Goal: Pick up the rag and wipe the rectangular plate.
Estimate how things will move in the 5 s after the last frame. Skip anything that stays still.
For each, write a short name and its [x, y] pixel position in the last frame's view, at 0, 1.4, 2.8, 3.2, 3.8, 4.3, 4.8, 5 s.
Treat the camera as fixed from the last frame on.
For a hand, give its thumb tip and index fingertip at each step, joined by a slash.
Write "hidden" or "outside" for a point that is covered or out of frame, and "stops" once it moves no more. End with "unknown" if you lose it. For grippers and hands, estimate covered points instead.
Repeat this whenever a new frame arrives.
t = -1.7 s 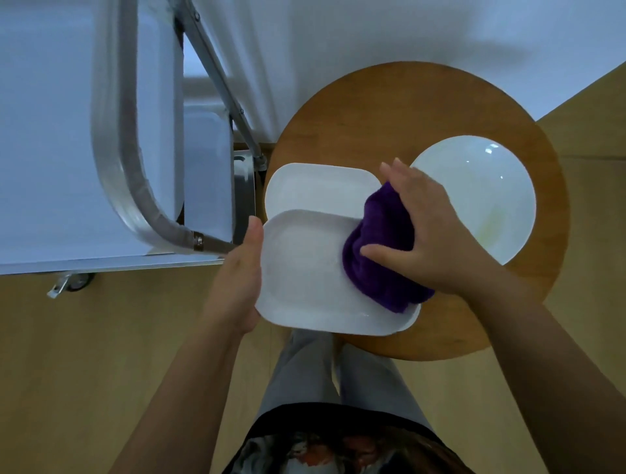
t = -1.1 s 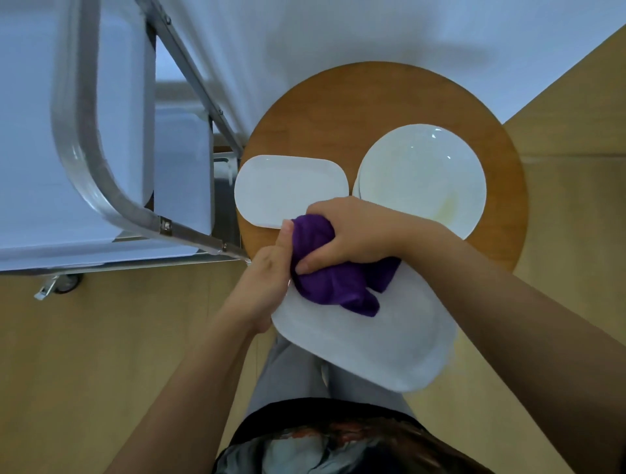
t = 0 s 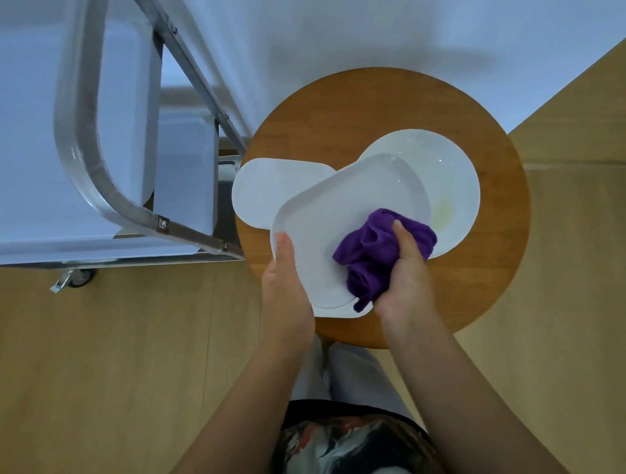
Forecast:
purple rag: [379, 252] [313, 239] [349, 248] [356, 229] [387, 277] [379, 233] [355, 273] [328, 284]
white rectangular plate: [349, 231] [330, 262] [313, 304] [317, 298] [332, 270] [331, 255] [289, 222] [300, 243]
left hand: [282, 229]/[306, 229] [287, 196]/[307, 242] [295, 217]/[303, 271] [298, 235]/[308, 259] [282, 213]/[298, 225] [274, 213]/[286, 207] [224, 214]/[236, 208] [239, 233]/[250, 227]
right hand: [385, 217]/[384, 229] [306, 220]/[321, 186] [335, 264]/[337, 234] [327, 231]/[343, 187] [356, 271]/[380, 238] [358, 227]/[392, 185] [343, 286]/[357, 248] [319, 307]/[326, 256]

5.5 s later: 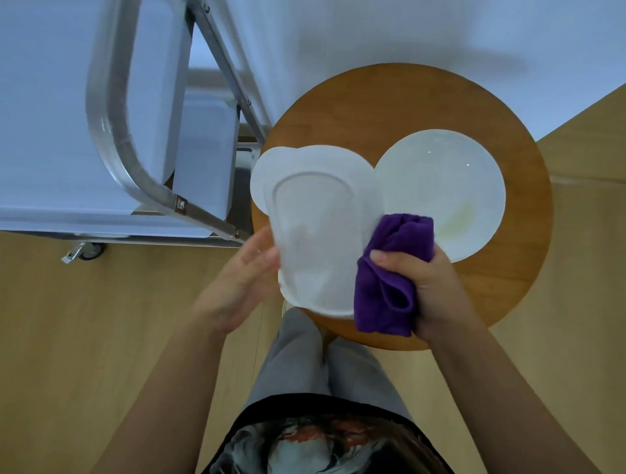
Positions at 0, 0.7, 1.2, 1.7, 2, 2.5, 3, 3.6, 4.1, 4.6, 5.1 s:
purple rag: [393, 276] [322, 260] [389, 223] [384, 243] [400, 231] [349, 249] [345, 215] [418, 260] [417, 310] [379, 305] [381, 302]
white rectangular plate: [327, 232] [311, 298] [319, 253] [333, 268] [318, 221] [329, 204] [339, 209] [328, 231] [330, 265] [319, 281] [333, 273]
left hand: [289, 248]/[291, 228] [311, 312]/[332, 276] [308, 291]/[330, 237] [277, 218]/[323, 211] [297, 222]/[306, 195] [325, 223]/[326, 205] [325, 219]/[330, 193] [291, 249]/[309, 218] [252, 229]/[292, 241] [267, 267]/[266, 267] [282, 247]/[283, 243]
right hand: [361, 264]/[378, 231] [305, 275]/[299, 216] [371, 196]/[394, 175] [355, 238]/[361, 192] [387, 201]/[409, 184] [334, 242]/[372, 201] [324, 207]/[345, 154] [405, 244]/[417, 230] [379, 331]/[397, 277] [368, 315]/[368, 294] [384, 314]/[375, 292]

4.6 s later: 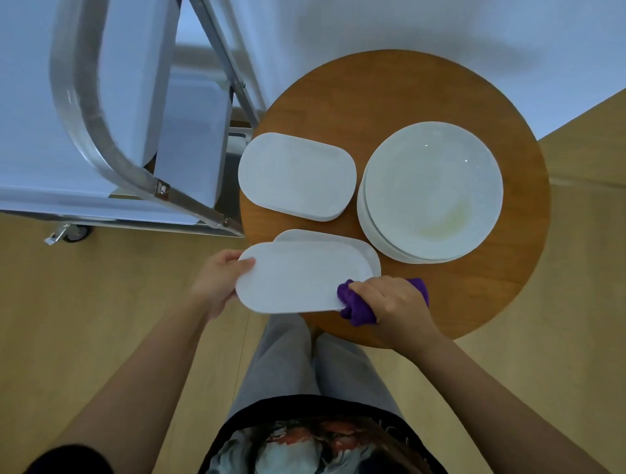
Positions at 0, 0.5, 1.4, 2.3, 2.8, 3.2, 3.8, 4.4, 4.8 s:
purple rag: [367, 303] [370, 300] [318, 241] [356, 193] [358, 189] [332, 237] [391, 228] [388, 270] [385, 253]
white rectangular plate: [305, 277] [321, 268] [314, 287] stops
white rectangular plate: [297, 175] [297, 175] [297, 173] [287, 186] [351, 220] [375, 256] [346, 290] [319, 263] [343, 200]
left hand: [253, 259]/[252, 259] [270, 239]/[271, 234] [244, 176]/[239, 183] [200, 160]/[232, 166] [262, 181]/[294, 185] [262, 187]/[307, 205] [303, 181]/[319, 238] [268, 169]/[258, 225] [243, 172]/[277, 181]
right hand: [354, 314]/[356, 292] [372, 312]/[364, 288] [314, 237]/[326, 216] [324, 196]/[373, 159] [319, 187]/[357, 151] [300, 265]/[289, 245] [374, 236]/[381, 199] [353, 271]/[368, 231] [383, 224]/[405, 224]

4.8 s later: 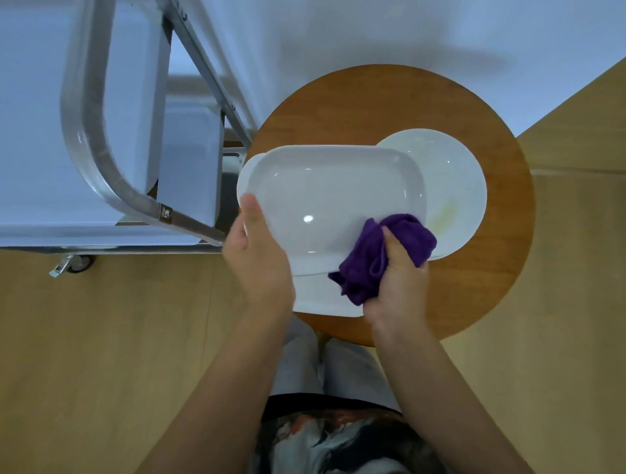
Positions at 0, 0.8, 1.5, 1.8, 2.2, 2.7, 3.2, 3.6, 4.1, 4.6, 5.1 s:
purple rag: [379, 254] [360, 269] [323, 246] [329, 276] [406, 269] [381, 244] [303, 274] [412, 285] [397, 352] [403, 313] [390, 308]
white rectangular plate: [335, 209] [327, 204] [334, 200] [320, 212] [316, 250] [338, 272] [325, 241] [313, 260] [326, 276] [337, 305] [324, 291]
left hand: [243, 191]/[274, 197] [289, 192]/[299, 194] [294, 185]/[316, 196] [287, 190]/[302, 205] [259, 219]/[263, 215] [292, 226]/[321, 233] [250, 209]/[296, 220] [236, 224]/[274, 223] [247, 250]/[281, 261] [274, 268]/[274, 305] [278, 266]/[280, 277]
right hand: [375, 227]/[395, 226] [339, 248]/[375, 231] [298, 264]/[290, 208] [305, 295]/[306, 271] [388, 248]/[389, 224] [360, 235]/[362, 201] [284, 306]/[273, 260] [415, 267]/[410, 255] [371, 299]/[355, 306] [387, 306]/[389, 284] [370, 288]/[392, 275]

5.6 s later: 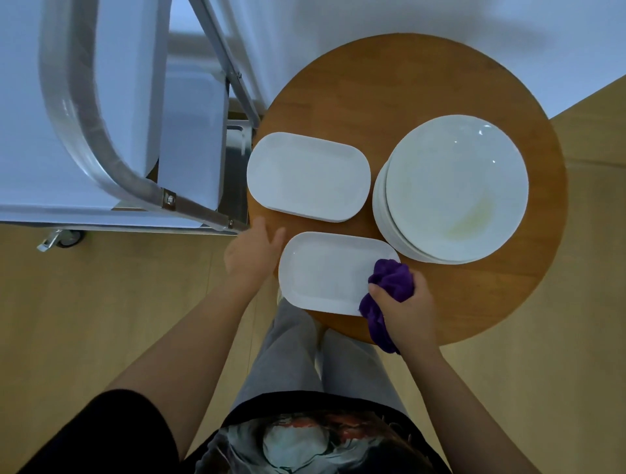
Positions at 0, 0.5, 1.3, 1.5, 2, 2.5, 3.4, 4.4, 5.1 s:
purple rag: [386, 301] [347, 243] [340, 230] [342, 228] [350, 218] [401, 212] [392, 256] [575, 215] outside
white rectangular plate: [308, 176] [308, 176] [304, 167] [304, 165] [293, 167] [310, 216] [439, 320] [467, 217] [455, 221]
left hand: [280, 224]/[266, 230] [262, 181]/[245, 177] [255, 179]/[249, 186] [254, 171]/[257, 157] [237, 145]/[267, 153] [234, 202]/[276, 187] [338, 254]/[369, 244] [402, 174]/[396, 165] [380, 158]/[386, 160]
right hand: [368, 283]/[394, 264] [334, 226]/[357, 210] [331, 207]/[352, 198] [335, 203]/[355, 197] [347, 201]/[382, 182] [367, 189]/[417, 161] [369, 248]/[368, 198] [596, 158]/outside outside

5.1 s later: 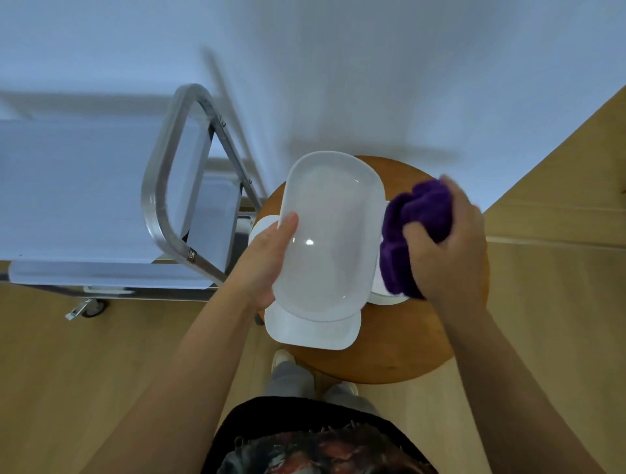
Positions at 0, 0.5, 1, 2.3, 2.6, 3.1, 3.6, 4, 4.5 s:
purple rag: [414, 233] [311, 283] [394, 262] [357, 256] [372, 249] [351, 234] [312, 266] [375, 254] [388, 357]
white rectangular plate: [328, 236] [319, 226] [318, 228] [287, 242] [300, 235] [314, 244] [296, 213] [307, 270] [315, 312]
left hand: [296, 211]/[312, 217] [276, 208]/[301, 223] [259, 220]/[251, 229] [229, 197]/[266, 203] [222, 210]/[267, 207] [274, 225]/[299, 224] [247, 221]/[281, 219] [278, 277]/[294, 281] [285, 343]/[302, 309]
right hand: [403, 217]/[433, 172] [282, 310]/[275, 250] [363, 247]/[382, 214] [345, 218]/[355, 216] [355, 213]/[364, 223] [329, 214]/[340, 186] [291, 263]/[307, 222] [364, 218]/[367, 220] [364, 332]/[364, 334]

